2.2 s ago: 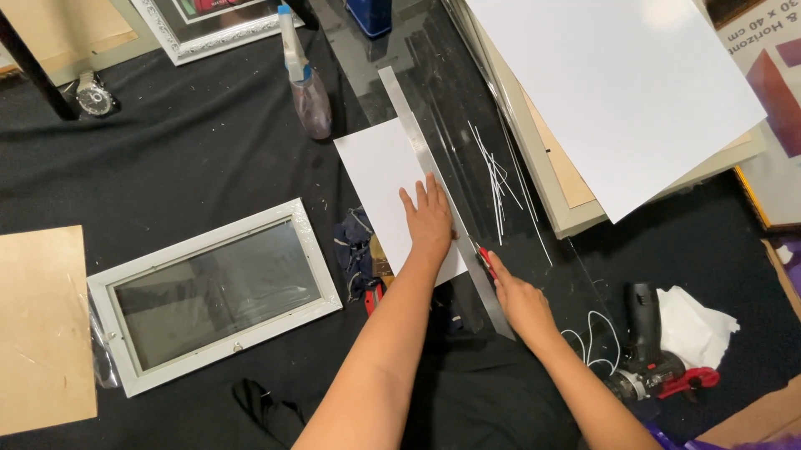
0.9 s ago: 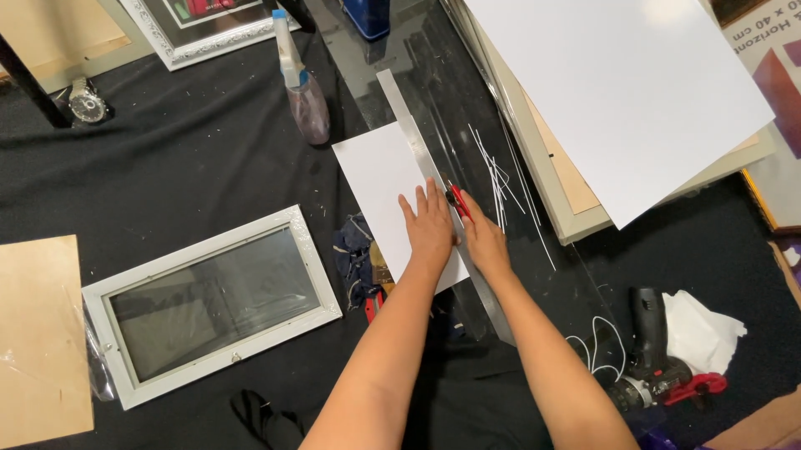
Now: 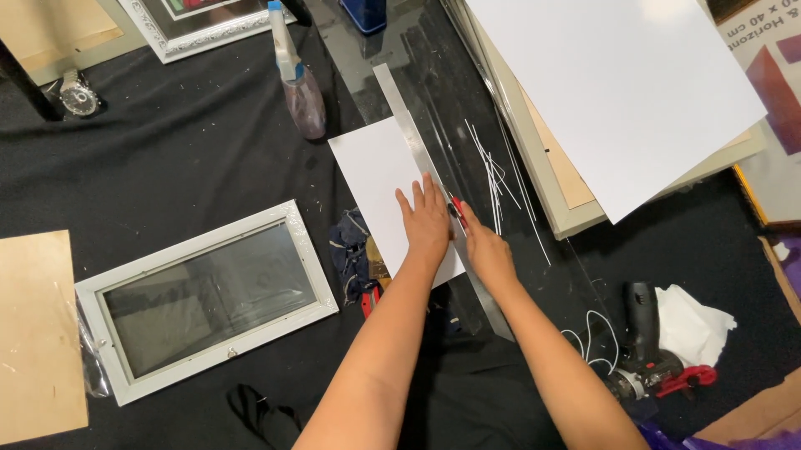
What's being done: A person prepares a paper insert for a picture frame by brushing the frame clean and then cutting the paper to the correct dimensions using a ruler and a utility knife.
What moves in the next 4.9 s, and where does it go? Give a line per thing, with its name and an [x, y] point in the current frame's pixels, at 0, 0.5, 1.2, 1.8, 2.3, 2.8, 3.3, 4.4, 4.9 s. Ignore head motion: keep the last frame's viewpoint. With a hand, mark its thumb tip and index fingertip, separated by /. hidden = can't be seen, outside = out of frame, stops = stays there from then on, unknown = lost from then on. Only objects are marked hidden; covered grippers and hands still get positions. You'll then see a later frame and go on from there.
red utility knife: [459, 212] [478, 248] [507, 289] [457, 201] [454, 201] [455, 207] [473, 239] [474, 225] [458, 207]
left hand: [442, 215]/[436, 185] [450, 238]/[436, 187] stops
right hand: [468, 234]/[461, 206] [490, 273]/[482, 244] [517, 307]/[507, 279] [462, 216]/[458, 189] [461, 217]/[455, 189] [464, 228]/[457, 200] [483, 261]/[474, 231] [476, 242]/[474, 211] [463, 221]/[459, 194]

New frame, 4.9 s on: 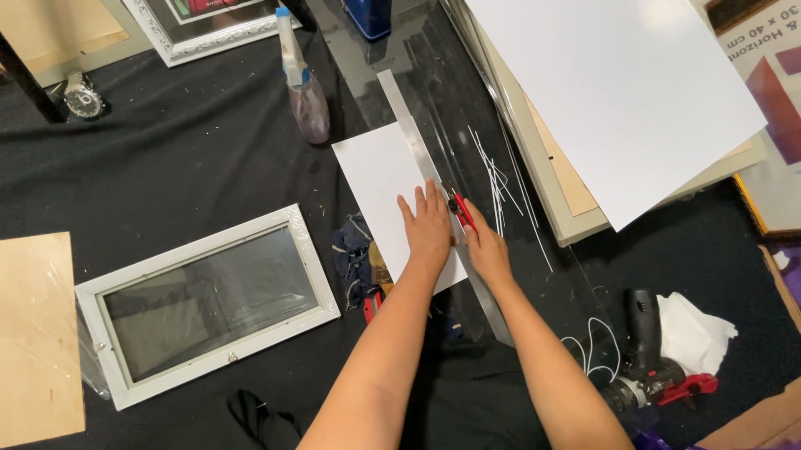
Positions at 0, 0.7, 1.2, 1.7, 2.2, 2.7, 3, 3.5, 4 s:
red utility knife: [462, 211] [459, 212] [476, 248] [496, 286] [501, 246] [467, 174] [466, 170] [456, 175] [449, 156]
left hand: [455, 242]/[437, 192] [456, 244]/[438, 191] [454, 244]/[439, 192] [454, 243]/[438, 192] [453, 243]/[437, 192] [454, 243]/[437, 192] [454, 244]/[436, 191] [445, 204]/[435, 188] [425, 183]/[418, 152]
right hand: [466, 226]/[463, 198] [470, 232]/[463, 204] [488, 271]/[480, 241] [510, 312]/[500, 281] [502, 269]/[505, 236] [451, 198]/[472, 182] [450, 191]/[471, 180] [448, 204]/[465, 185] [445, 171]/[455, 160]

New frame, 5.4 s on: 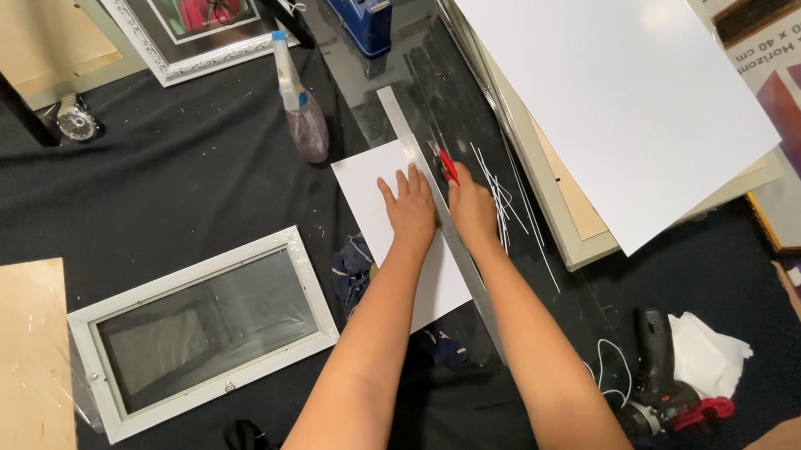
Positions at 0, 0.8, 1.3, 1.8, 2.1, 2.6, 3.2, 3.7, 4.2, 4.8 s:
red utility knife: [447, 166] [446, 197] [435, 150] [436, 174] [449, 201] [453, 211] [472, 254] [487, 283] [499, 307] [498, 254]
left hand: [420, 197]/[420, 173] [425, 204]/[421, 174] [423, 202]/[421, 174] [421, 199]/[422, 174] [423, 209]/[425, 180] [444, 235]/[439, 208] stops
right hand: [453, 185]/[453, 167] [456, 217]/[454, 199] [441, 167]/[441, 153] [446, 193]/[444, 176] [458, 221]/[455, 203] [463, 231]/[460, 213] [483, 274]/[479, 254] [498, 303]/[495, 282] [511, 327]/[507, 308] [491, 270]/[497, 255]

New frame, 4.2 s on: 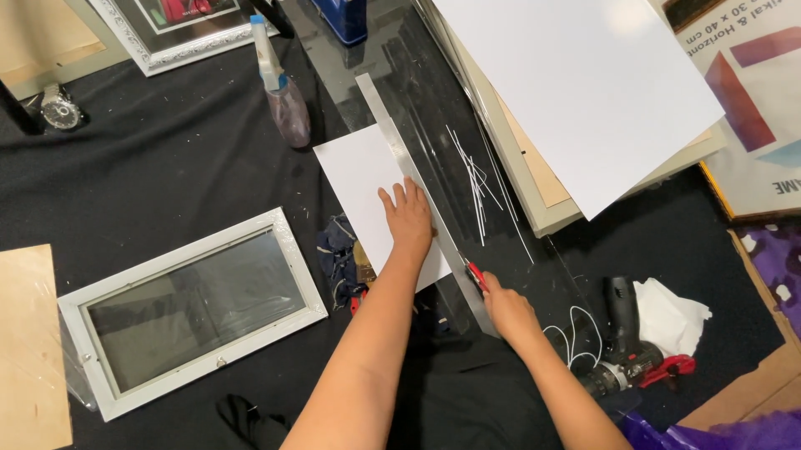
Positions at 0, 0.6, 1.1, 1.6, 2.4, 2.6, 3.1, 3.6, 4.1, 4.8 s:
red utility knife: [477, 276] [472, 225] [448, 180] [440, 181] [401, 130] [404, 136] [425, 176] [420, 129] [408, 128] [406, 143]
left hand: [417, 211]/[416, 186] [417, 211]/[416, 187] [424, 214]/[415, 186] [423, 202]/[417, 188] [404, 180]/[402, 155] [403, 180]/[402, 159] [402, 180]/[401, 157] [411, 197]/[400, 158] [408, 191]/[401, 159] [403, 184]/[402, 160]
right hand: [487, 294]/[484, 277] [466, 239]/[472, 227] [438, 198]/[454, 183] [432, 203]/[445, 185] [407, 143]/[406, 126] [410, 149]/[408, 132] [432, 192]/[428, 177] [410, 153]/[426, 132] [411, 141]/[413, 131] [413, 156]/[414, 144]

